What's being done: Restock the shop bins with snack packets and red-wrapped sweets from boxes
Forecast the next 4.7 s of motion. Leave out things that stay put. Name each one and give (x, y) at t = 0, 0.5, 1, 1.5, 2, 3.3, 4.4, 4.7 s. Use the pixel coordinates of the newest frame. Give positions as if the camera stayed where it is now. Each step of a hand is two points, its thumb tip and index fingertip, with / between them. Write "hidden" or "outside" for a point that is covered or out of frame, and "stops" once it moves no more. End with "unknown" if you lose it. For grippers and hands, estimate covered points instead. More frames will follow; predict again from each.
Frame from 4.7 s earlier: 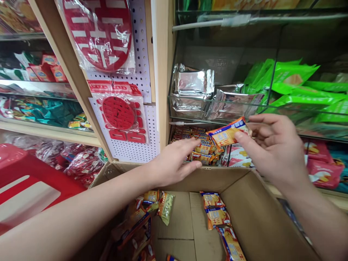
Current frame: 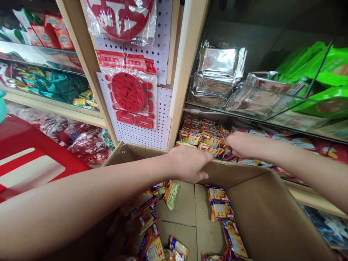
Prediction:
orange and blue cracker packet: (217, 194) (217, 194) (217, 194) (217, 194) (217, 194) hidden (238, 136) (234, 140)
left hand: (208, 177)/(205, 166) (207, 176)/(205, 165) (206, 177)/(205, 165) (206, 175)/(205, 164) (205, 174)/(204, 164) (213, 177)/(212, 164) (212, 147)/(214, 142) unknown

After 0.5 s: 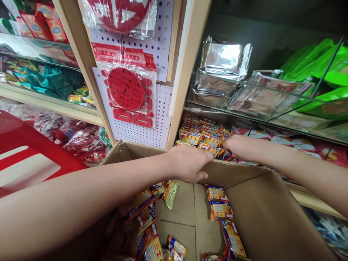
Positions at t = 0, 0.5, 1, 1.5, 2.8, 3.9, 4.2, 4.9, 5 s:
orange and blue cracker packet: (217, 194) (217, 194) (217, 194) (217, 194) hidden (240, 136) (236, 140) (227, 146) (227, 149)
left hand: (208, 177)/(206, 165) (207, 178)/(206, 165) (207, 176)/(205, 165) (206, 175)/(204, 164) (215, 179)/(213, 165) (214, 147)/(215, 141) unknown
right hand: (234, 150)/(232, 154) (238, 150)/(229, 148) (233, 152)/(229, 153) (232, 150)/(229, 154) unknown

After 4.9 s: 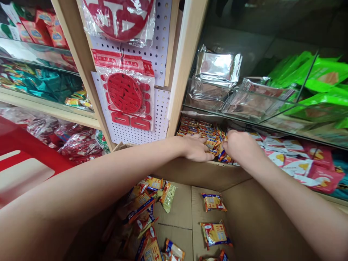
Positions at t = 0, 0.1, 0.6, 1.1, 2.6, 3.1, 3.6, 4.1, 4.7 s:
orange and blue cracker packet: (222, 149) (223, 151) (219, 151) (222, 151) (230, 145) (224, 148) (222, 146) stops
right hand: (227, 141)/(229, 143) (227, 142)/(229, 144) (220, 152)/(223, 149) (222, 154)/(226, 154) (236, 146)/(237, 149) (230, 152)/(223, 146) (226, 151)/(227, 154) (226, 153)/(229, 156) (223, 153)/(224, 154)

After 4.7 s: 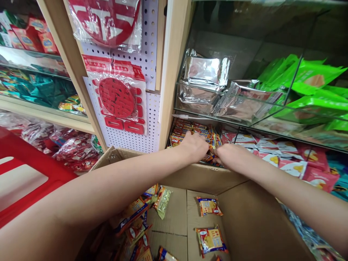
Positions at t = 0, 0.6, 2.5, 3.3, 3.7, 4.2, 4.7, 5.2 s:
orange and blue cracker packet: (214, 149) (220, 153) hidden hidden hidden hidden hidden hidden
left hand: (209, 156)/(202, 150) (219, 164)/(217, 155) (197, 157)/(197, 149) (195, 158)/(196, 149) (198, 159)/(199, 149) (202, 161)/(201, 160) (194, 148)/(197, 147) (196, 142)/(196, 136)
right hand: (217, 157)/(219, 157) (225, 160)/(228, 164) unknown

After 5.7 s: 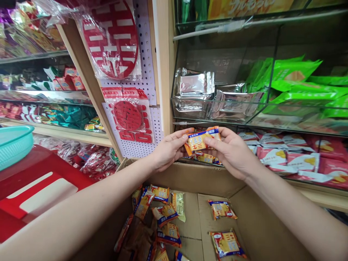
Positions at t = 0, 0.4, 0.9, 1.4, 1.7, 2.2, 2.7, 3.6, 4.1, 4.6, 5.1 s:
orange and blue cracker packet: (203, 140) (207, 143) (198, 148) (200, 151) (201, 150) (205, 147) (204, 146) (204, 146) (206, 146) (207, 146) (205, 149)
left hand: (190, 137)/(196, 130) (188, 146)/(192, 141) (192, 149)/(194, 144) (192, 150)/(189, 152) (193, 151)/(190, 152) (194, 151)/(190, 152) (193, 152)/(195, 147) (195, 154)/(198, 146) (199, 153)/(200, 146) (199, 152)/(198, 144) (202, 156)/(197, 147)
right hand: (205, 138)/(208, 132) (210, 145)/(206, 131) (203, 154)/(198, 147) (203, 156)/(203, 155) (205, 157)/(206, 154) (204, 146)/(206, 145) (206, 143)/(203, 142) (206, 149)/(203, 142) (211, 147)/(210, 141) (213, 147)/(212, 144) (212, 148)/(212, 149)

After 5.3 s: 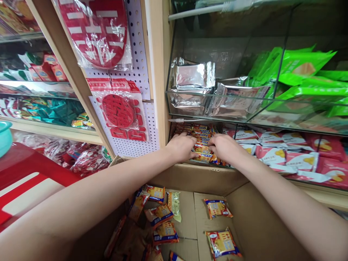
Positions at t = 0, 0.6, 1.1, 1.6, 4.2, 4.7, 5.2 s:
left hand: (199, 157)/(192, 148) (197, 157)/(193, 147) (186, 150)/(182, 154) (186, 158)/(184, 162) (188, 159)/(182, 168) stops
right hand: (210, 146)/(209, 148) (211, 157)/(211, 157) (181, 231)/(179, 213) outside unknown

